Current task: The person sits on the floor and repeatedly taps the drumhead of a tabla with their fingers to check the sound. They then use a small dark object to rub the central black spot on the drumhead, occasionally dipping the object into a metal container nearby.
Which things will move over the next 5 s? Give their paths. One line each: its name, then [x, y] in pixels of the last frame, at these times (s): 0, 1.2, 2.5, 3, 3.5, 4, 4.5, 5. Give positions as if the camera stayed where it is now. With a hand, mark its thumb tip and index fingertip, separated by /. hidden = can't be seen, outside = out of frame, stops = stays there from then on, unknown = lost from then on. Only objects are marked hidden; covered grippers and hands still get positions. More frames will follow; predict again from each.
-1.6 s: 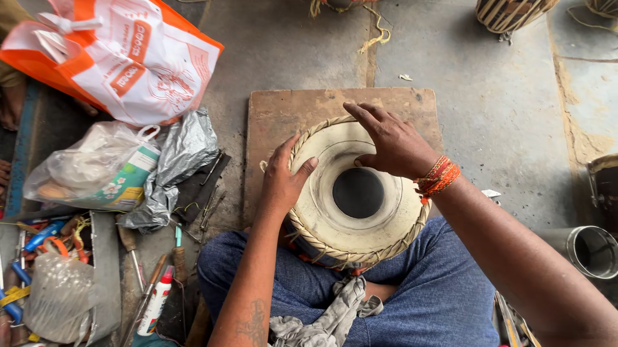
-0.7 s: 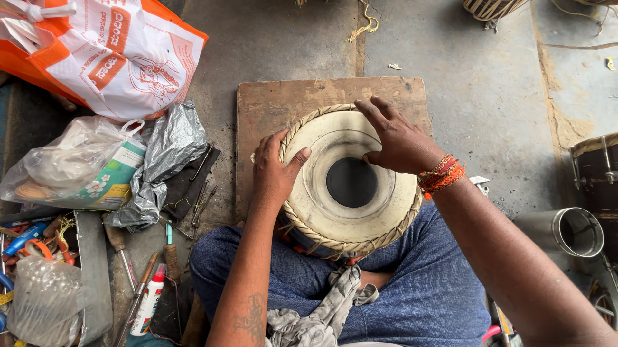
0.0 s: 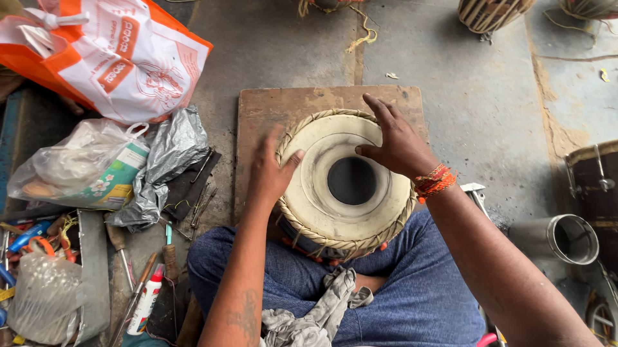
left hand: [303, 151]/[278, 128] [303, 155]/[280, 136] [306, 154]/[284, 130] [300, 152]/[280, 141] [302, 153]/[277, 123] [304, 157]/[283, 131] [299, 160]/[272, 141] [306, 159]/[280, 131]
right hand: [356, 153]/[366, 94] [367, 167]/[360, 105] [365, 161]/[362, 99] [375, 173]/[385, 114] [374, 149]/[391, 100] [376, 162]/[390, 111] [379, 175]/[398, 119] [365, 146]/[383, 91]

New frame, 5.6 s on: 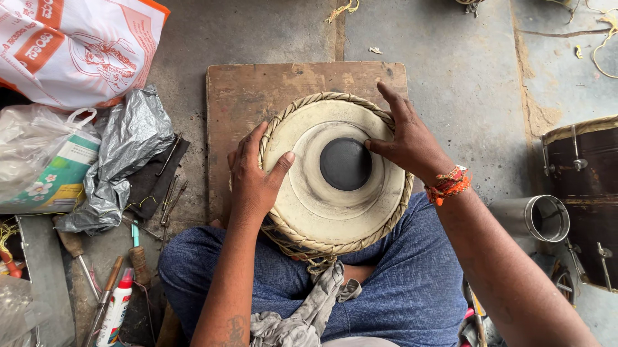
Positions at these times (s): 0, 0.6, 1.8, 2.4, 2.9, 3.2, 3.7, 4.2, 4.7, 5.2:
left hand: [295, 156]/[263, 123] [294, 160]/[260, 132] [292, 169]/[258, 141] [292, 171]/[253, 135] [304, 173]/[269, 122] [304, 175]/[266, 121] [304, 174]/[267, 118] [304, 168]/[266, 114] [300, 185]/[264, 129] [303, 180]/[264, 123]
right hand: [364, 145]/[381, 83] [372, 157]/[392, 98] [374, 179]/[402, 124] [387, 163]/[405, 138] [383, 171]/[401, 145] [381, 173]/[400, 146] [381, 174]/[401, 145] [381, 174]/[401, 145] [380, 177]/[400, 150] [380, 178]/[401, 150]

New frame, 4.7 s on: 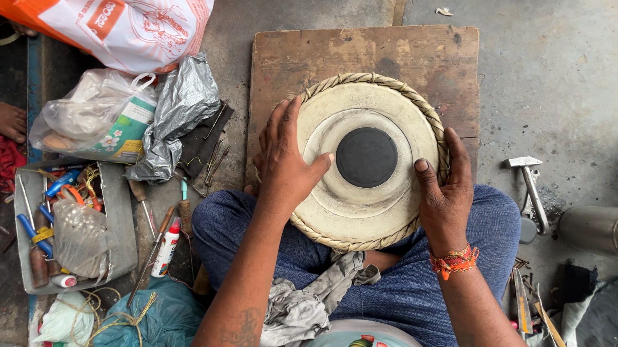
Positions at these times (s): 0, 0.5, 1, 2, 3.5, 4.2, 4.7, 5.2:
tabla drum with cream head and black spot: [364, 162] [365, 163] [365, 163] [366, 164] [368, 163] [365, 165] [365, 148] [358, 147]
left hand: [328, 160]/[295, 97] [332, 155]/[295, 91] [339, 139]/[298, 81] [333, 165]/[300, 108] [342, 142]/[309, 66] [372, 130]/[371, 50] [329, 119]/[290, 81] [310, 144]/[270, 96]
right hand: [418, 162]/[448, 132] [419, 163]/[451, 133] [419, 163]/[451, 133] [421, 163]/[451, 133] [419, 166]/[452, 136] [421, 166]/[452, 136] [423, 85]/[437, 56] [418, 120]/[435, 90]

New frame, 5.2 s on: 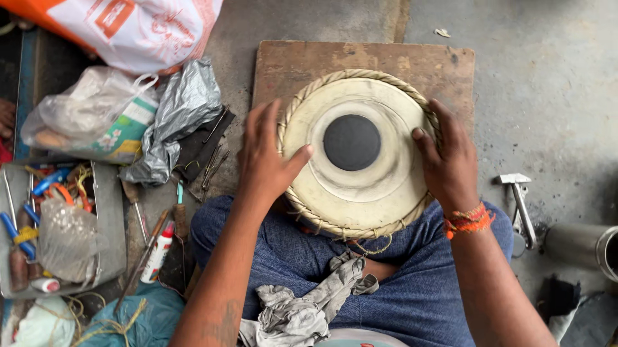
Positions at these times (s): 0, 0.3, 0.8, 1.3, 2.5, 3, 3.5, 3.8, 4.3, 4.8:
left hand: [311, 151]/[273, 102] [318, 139]/[293, 76] [320, 140]/[298, 72] [322, 134]/[299, 66] [341, 116]/[331, 70] [320, 143]/[309, 86] [327, 139]/[313, 73] [331, 135]/[318, 68] [340, 133]/[336, 54] [361, 124]/[354, 69]
right hand: [417, 131]/[435, 103] [416, 136]/[435, 106] [413, 138]/[434, 108] [411, 140]/[433, 107] [407, 120]/[417, 88] [419, 126]/[434, 99] [410, 131]/[430, 99] [409, 132]/[428, 100] [409, 132]/[429, 98] [407, 104]/[412, 75]

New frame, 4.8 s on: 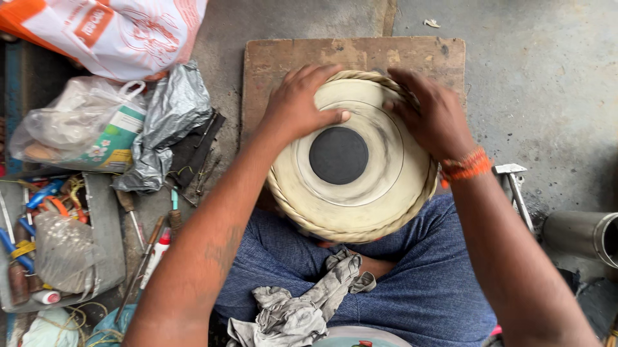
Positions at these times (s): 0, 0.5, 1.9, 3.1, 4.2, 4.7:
left hand: [347, 120]/[337, 64] [303, 144]/[292, 92] [325, 137]/[320, 55] [320, 153]/[302, 92] [330, 151]/[318, 75] [333, 148]/[320, 71]
right hand: [391, 98]/[394, 68] [398, 141]/[422, 108] [389, 150]/[414, 113] [403, 140]/[424, 106] [393, 151]/[415, 109] [391, 150]/[414, 108]

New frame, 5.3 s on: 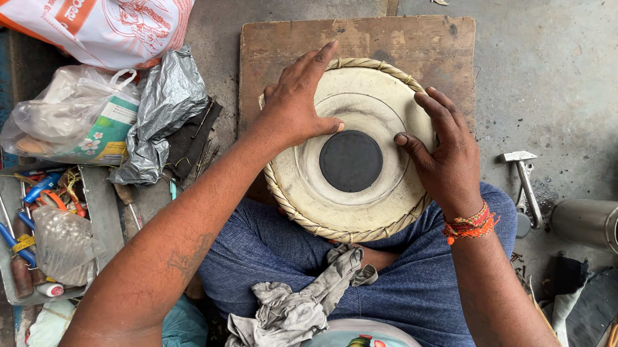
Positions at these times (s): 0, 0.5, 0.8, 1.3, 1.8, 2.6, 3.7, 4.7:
small dark rounded rubbing stone: [521, 225] [521, 225] [521, 225] [521, 225] [521, 225] hidden [532, 251] hidden
left hand: [341, 134]/[333, 46] [348, 134]/[354, 44] [369, 142]/[380, 62] [391, 207]/[406, 158] [350, 143]/[331, 86] [348, 149]/[318, 99] [361, 154]/[331, 101] [405, 216]/[388, 149]
right hand: [394, 140]/[420, 94] [397, 136]/[421, 92] [398, 132]/[419, 88] [434, 105]/[435, 79] [438, 102]/[437, 78] [535, 201]/[541, 188] [536, 244]/[528, 243] outside/[599, 278]

